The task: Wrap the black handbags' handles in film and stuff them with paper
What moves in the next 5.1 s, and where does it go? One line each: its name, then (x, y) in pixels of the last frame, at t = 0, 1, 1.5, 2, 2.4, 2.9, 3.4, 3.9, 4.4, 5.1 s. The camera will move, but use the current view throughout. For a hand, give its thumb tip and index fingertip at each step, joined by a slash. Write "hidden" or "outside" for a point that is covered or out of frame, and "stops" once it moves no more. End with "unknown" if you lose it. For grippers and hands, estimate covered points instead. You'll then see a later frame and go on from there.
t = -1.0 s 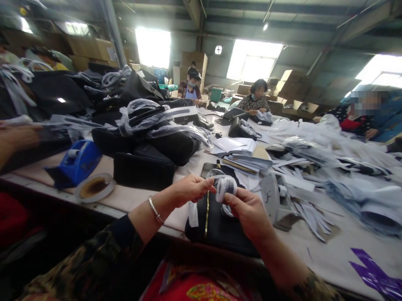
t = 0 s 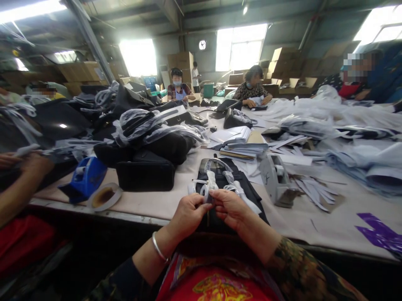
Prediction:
coiled film-wrapped bag strap: (209, 189) (209, 179) (207, 184) (205, 195) (203, 200) (205, 199) (210, 192) stops
white wrapping film strip: (192, 190) (192, 190) (189, 204) (198, 208) (193, 218) (196, 206) (212, 210) (209, 215) (203, 214) (204, 204)
left hand: (211, 204)/(207, 212) (208, 193)/(207, 197) (197, 199)/(193, 208) (204, 215)/(208, 215) (206, 220)/(210, 209) (208, 218)/(211, 217) (213, 217)/(213, 216) (217, 218)/(213, 219) (214, 218)/(213, 218) (213, 211)/(216, 215)
right hand: (207, 190)/(215, 197) (208, 182)/(214, 189) (205, 187)/(214, 195) (204, 201)/(210, 207) (202, 206)/(210, 214) (202, 206)/(203, 208) (206, 204)/(206, 206) (210, 206)/(208, 205) (208, 206)/(207, 205) (205, 205)/(212, 218)

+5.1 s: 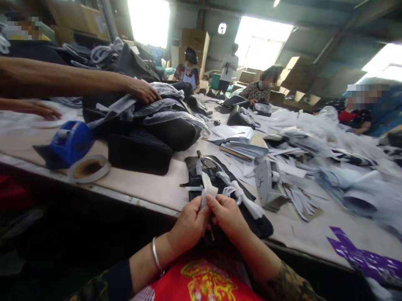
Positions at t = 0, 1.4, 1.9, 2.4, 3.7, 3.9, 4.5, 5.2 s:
coiled film-wrapped bag strap: (207, 188) hidden (205, 179) (197, 181) (194, 183) (194, 182) (194, 183) (193, 194)
white wrapping film strip: (208, 197) hidden (198, 188) (190, 188) (191, 188) (191, 188) (192, 189) (193, 199)
right hand: (204, 198)/(207, 211) (306, 197)/(303, 201) (301, 196)/(294, 201) (213, 200)/(210, 208) (191, 189)/(197, 194) (190, 189)/(196, 194) (203, 199)/(196, 200) (197, 198)/(194, 204)

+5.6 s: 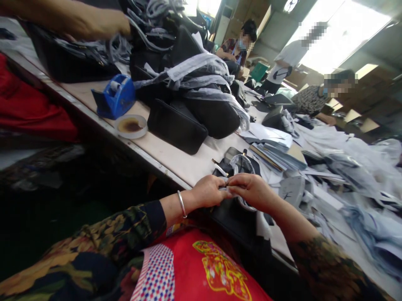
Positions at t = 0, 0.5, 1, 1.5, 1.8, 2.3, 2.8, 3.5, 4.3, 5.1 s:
coiled film-wrapped bag strap: (226, 185) (226, 184) (228, 184) (225, 183) (224, 181) (227, 182) (234, 180) (236, 178) (236, 177) (224, 180)
white wrapping film strip: (225, 191) (226, 189) (229, 189) (228, 192) (223, 185) (224, 187) (228, 184) (231, 184) (231, 182) (227, 185)
left hand: (234, 195)/(229, 196) (232, 190)/(227, 193) (231, 191)/(228, 194) (230, 192)/(230, 193) (229, 192)/(226, 194) (230, 189)/(227, 193) (236, 186)/(229, 190) (238, 187)/(230, 185) (236, 187)/(229, 184) (226, 191)/(225, 179)
right hand: (231, 187)/(228, 189) (230, 193)/(224, 179) (231, 184)/(225, 180) (230, 189)/(232, 193) (225, 187)/(229, 192) (230, 194)/(224, 189) (233, 189)/(228, 186) (349, 210)/(339, 217) unknown

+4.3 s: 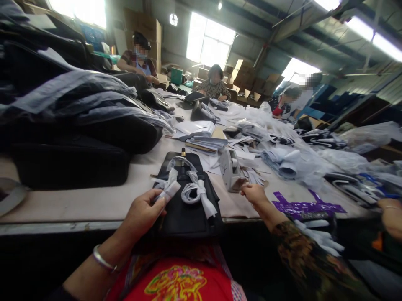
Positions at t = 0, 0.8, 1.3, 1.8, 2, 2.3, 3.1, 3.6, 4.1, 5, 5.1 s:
coiled film-wrapped bag strap: (170, 187) (158, 197) (155, 198) (158, 199) (160, 199) (158, 198) (159, 198) (159, 197) (161, 197) (160, 192) (159, 191)
white wrapping film strip: (167, 195) (162, 201) (158, 203) (159, 206) (161, 205) (159, 205) (161, 201) (162, 202) (162, 201) (160, 198) (158, 196)
left hand: (170, 197)/(168, 197) (165, 207)/(161, 195) (163, 206)/(156, 193) (162, 207)/(156, 194) (162, 207)/(156, 193) (162, 206)/(156, 192) (161, 206)/(158, 201) (160, 208)/(158, 203) (159, 207)/(157, 203) (159, 202)/(156, 199) (157, 200)/(154, 198)

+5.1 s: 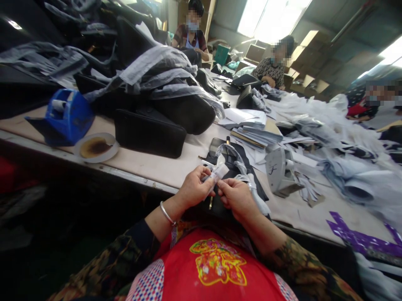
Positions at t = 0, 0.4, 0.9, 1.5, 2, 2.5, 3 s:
white wrapping film strip: (217, 176) (211, 178) (214, 179) (212, 186) stops
left hand: (217, 179)/(211, 176) (216, 175)/(209, 174) (213, 185)/(215, 179) (212, 179)/(208, 179) (211, 181)/(207, 185) (209, 177)/(209, 180) (214, 175)/(210, 181)
right hand: (216, 179)/(221, 189) (215, 179)/(217, 183) (215, 178)/(217, 184) (214, 180)/(215, 184) stops

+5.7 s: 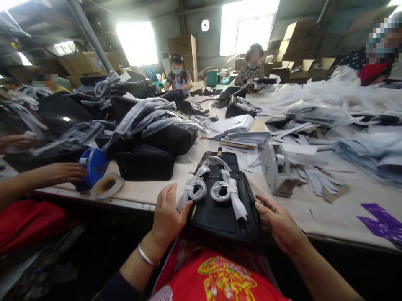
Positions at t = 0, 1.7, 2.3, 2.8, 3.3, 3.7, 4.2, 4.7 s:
black handbag: (223, 199) (208, 193) (193, 180) (212, 186) (219, 186) (214, 191) (217, 188) (219, 190)
left hand: (192, 205)/(184, 189) (187, 209)/(186, 211) (164, 166)/(167, 180) (183, 170)/(182, 184) (204, 208)/(204, 183) (190, 182)/(194, 180) (201, 165)/(202, 174) (196, 158)/(202, 170)

